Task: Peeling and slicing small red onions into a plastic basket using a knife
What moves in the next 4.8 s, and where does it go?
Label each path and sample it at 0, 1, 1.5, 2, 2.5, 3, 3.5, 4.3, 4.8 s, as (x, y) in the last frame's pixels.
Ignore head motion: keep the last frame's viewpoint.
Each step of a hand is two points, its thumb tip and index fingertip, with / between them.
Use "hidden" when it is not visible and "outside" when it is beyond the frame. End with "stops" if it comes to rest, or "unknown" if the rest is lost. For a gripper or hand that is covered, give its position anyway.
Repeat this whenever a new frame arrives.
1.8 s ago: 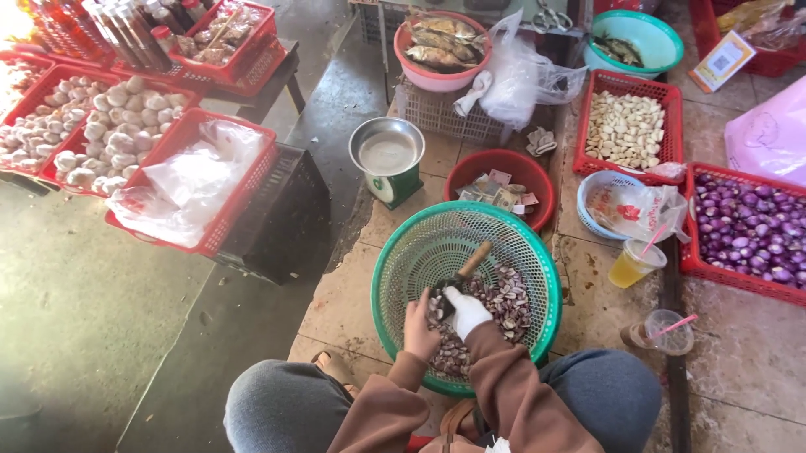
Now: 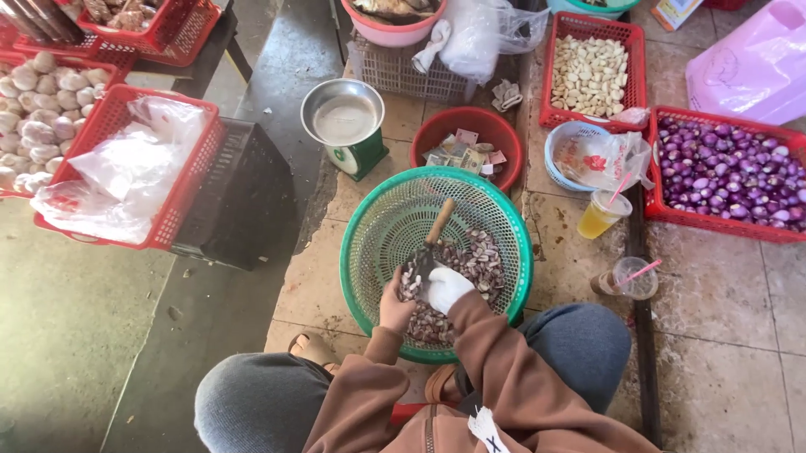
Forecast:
wooden-handled knife: (429, 243) (437, 247) (443, 253) (408, 240) (443, 249) (439, 250) (439, 248) (405, 237) (422, 241)
handful of small red onion pieces: (409, 283) (416, 282) (419, 286) (390, 284) (417, 284) (418, 285) (417, 283) (391, 278) (405, 281)
left hand: (413, 304)/(400, 264) (407, 304)/(401, 259) (406, 306)/(404, 262) (391, 302)/(373, 260) (418, 309)/(410, 265) (410, 307)/(403, 263) (410, 307)/(404, 262) (391, 301)/(371, 259) (404, 304)/(391, 261)
right hand: (423, 273)/(416, 260) (416, 257)/(423, 272) (428, 261)/(427, 275) (459, 258)/(462, 256) (444, 256)/(439, 252) (421, 259)/(421, 281) (419, 257)/(425, 282) (441, 252)/(448, 246) (433, 256)/(435, 253)

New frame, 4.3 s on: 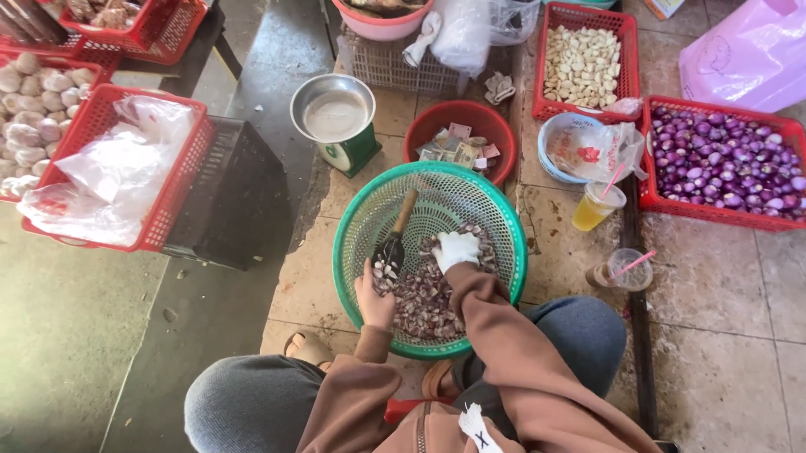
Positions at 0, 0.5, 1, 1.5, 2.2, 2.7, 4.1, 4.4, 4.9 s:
wooden-handled knife: (397, 233) (414, 236) (434, 242) (431, 243) (392, 232) (419, 235) (424, 242) (409, 242) (382, 234)
handful of small red onion pieces: (384, 274) (398, 277) (410, 278) (408, 276) (378, 273) (399, 273) (404, 282) (389, 281) (372, 278)
left hand: (385, 297)/(364, 256) (398, 300)/(383, 257) (401, 300)/(397, 256) (395, 300)/(393, 254) (382, 294)/(361, 255) (392, 295)/(382, 251) (398, 302)/(388, 258) (394, 301)/(377, 261) (379, 295)/(355, 259)
right hand: (434, 246)/(441, 240) (427, 250)/(429, 247) (424, 252)/(421, 256) (415, 251)/(415, 274) (422, 232)/(427, 229) (404, 236)/(406, 249) (411, 251)/(406, 262) (403, 277)/(412, 276) (411, 279)/(416, 275)

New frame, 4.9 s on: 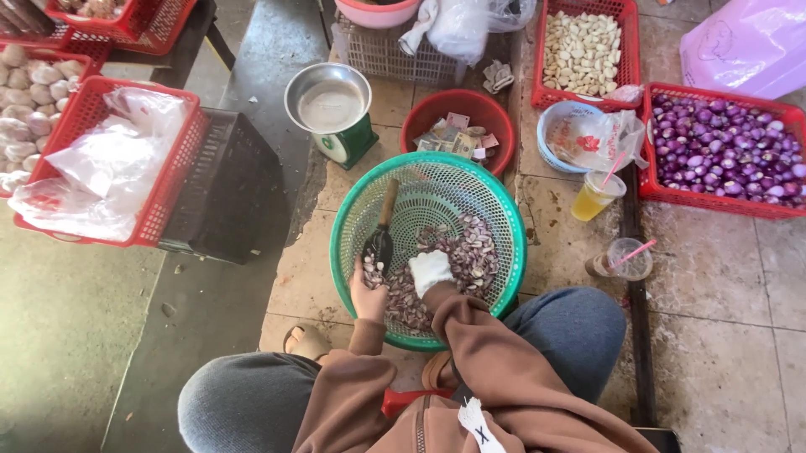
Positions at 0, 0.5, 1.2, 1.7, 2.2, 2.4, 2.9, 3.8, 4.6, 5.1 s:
wooden-handled knife: (383, 225) (418, 228) (428, 233) (389, 222) (423, 235) (424, 233) (429, 235) (408, 226) (415, 231) (434, 236)
handful of small red onion pieces: (373, 269) (397, 268) (405, 267) (377, 261) (404, 269) (404, 268) (406, 267) (390, 263) (396, 270) (411, 272)
left hand: (380, 287)/(356, 250) (399, 289)/(387, 248) (396, 291)/(390, 244) (378, 286)/(357, 245) (397, 293)/(388, 249) (399, 291)/(390, 248) (397, 292)/(392, 247) (388, 285)/(373, 245) (398, 291)/(383, 249) (407, 293)/(400, 249)
right hand: (412, 270)/(418, 266) (412, 234)/(403, 240) (416, 236)/(414, 247) (407, 287)/(410, 279) (415, 236)/(411, 241) (402, 244)/(409, 261) (414, 243)/(413, 264) (422, 275)/(426, 269) (428, 265)/(431, 258) (438, 236)/(420, 242)

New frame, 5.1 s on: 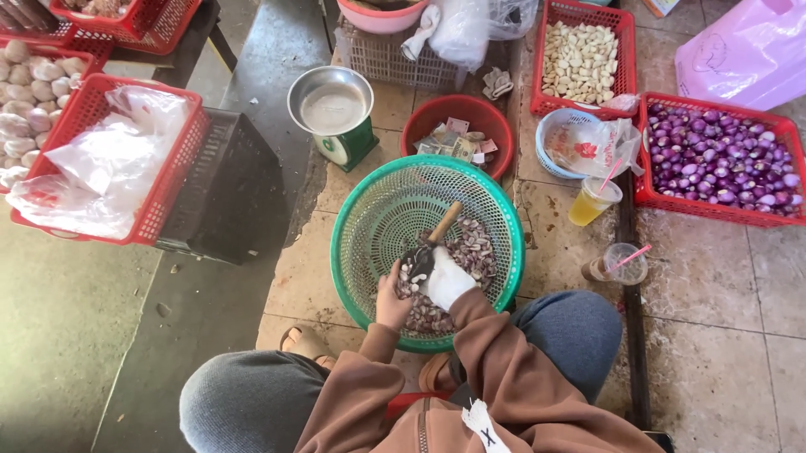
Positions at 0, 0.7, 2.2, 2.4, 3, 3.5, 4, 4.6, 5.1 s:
wooden-handled knife: (431, 243) (438, 244) (400, 234) (405, 235) (407, 237) (399, 235) (415, 238) (422, 241) (429, 245)
handful of small red onion pieces: (408, 278) (415, 277) (383, 272) (386, 274) (387, 274) (383, 274) (392, 274) (401, 275) (405, 278)
left hand: (404, 299)/(397, 255) (403, 298)/(401, 254) (385, 294)/(369, 253) (389, 294)/(372, 254) (389, 295)/(375, 255) (390, 296)/(369, 258) (397, 297)/(384, 256) (395, 299)/(387, 254) (397, 300)/(392, 256)
right hand: (435, 243)/(417, 248) (422, 249)/(424, 261) (454, 228)/(459, 228) (454, 239)/(454, 239) (444, 244)/(445, 240) (440, 233)/(442, 239) (401, 250)/(401, 243) (404, 250)/(408, 260) (404, 250)/(407, 267)

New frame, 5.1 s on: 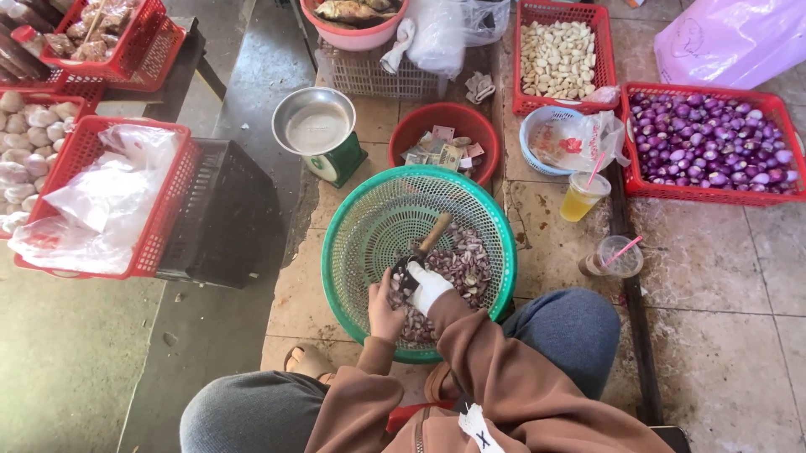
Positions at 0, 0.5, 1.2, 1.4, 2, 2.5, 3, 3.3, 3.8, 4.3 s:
wooden-handled knife: (422, 253) (388, 244) (411, 244) (412, 250) (423, 252) (395, 248) (422, 258) (430, 255) (427, 257) (423, 253)
handful of small red onion pieces: (401, 287) (376, 284) (394, 286) (394, 287) (402, 287) (382, 287) (406, 294) (411, 291) (409, 291) (403, 286)
left hand: (395, 310)/(385, 267) (378, 304)/(359, 266) (399, 309)/(383, 267) (393, 309)/(380, 268) (394, 310)/(385, 266) (386, 307)/(365, 270) (406, 314)/(393, 273) (403, 314)/(396, 269) (402, 314)/(393, 271) (400, 313)/(389, 271)
right hand: (397, 260)/(402, 276) (430, 254)/(438, 252) (406, 258)/(401, 259) (402, 255)/(402, 262) (405, 264)/(410, 279) (436, 296)/(439, 296) (426, 257)/(412, 261) (412, 259)/(412, 273) (410, 268)/(411, 269) (403, 264)/(416, 274)

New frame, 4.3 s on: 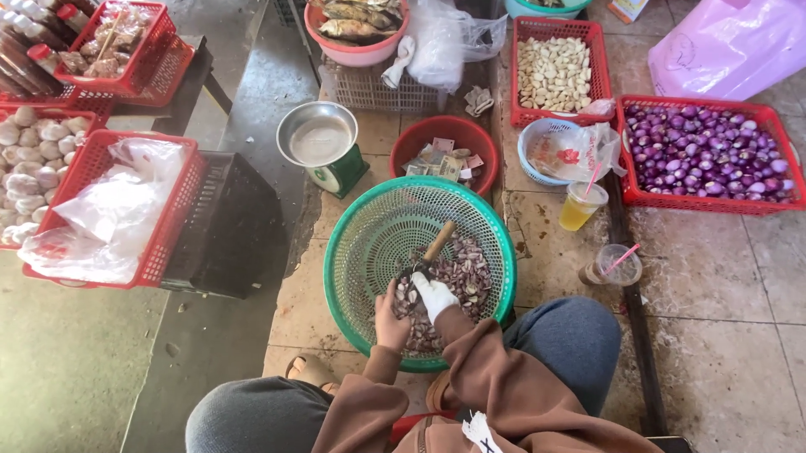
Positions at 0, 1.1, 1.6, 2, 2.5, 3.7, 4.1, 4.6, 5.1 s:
wooden-handled knife: (426, 260) (403, 257) (428, 261) (430, 262) (431, 265) (397, 257) (389, 251) (418, 260) (422, 263)
handful of small red onion pieces: (405, 293) (388, 291) (407, 296) (408, 297) (409, 298) (383, 295) (379, 291) (401, 295) (403, 298)
left hand: (403, 319)/(392, 278) (389, 318)/(371, 277) (404, 318)/(394, 276) (401, 320)/(395, 277) (401, 321)/(396, 277) (392, 315)/(374, 282) (387, 311)/(368, 278) (399, 316)/(387, 277) (400, 320)/(389, 278)
right hand: (406, 271)/(419, 282) (420, 310)/(423, 306) (410, 287)/(413, 283) (406, 272)/(411, 292) (418, 274)/(422, 286) (418, 289)/(425, 293) (402, 266)/(405, 263) (409, 256)/(416, 280) (402, 275)/(408, 292)

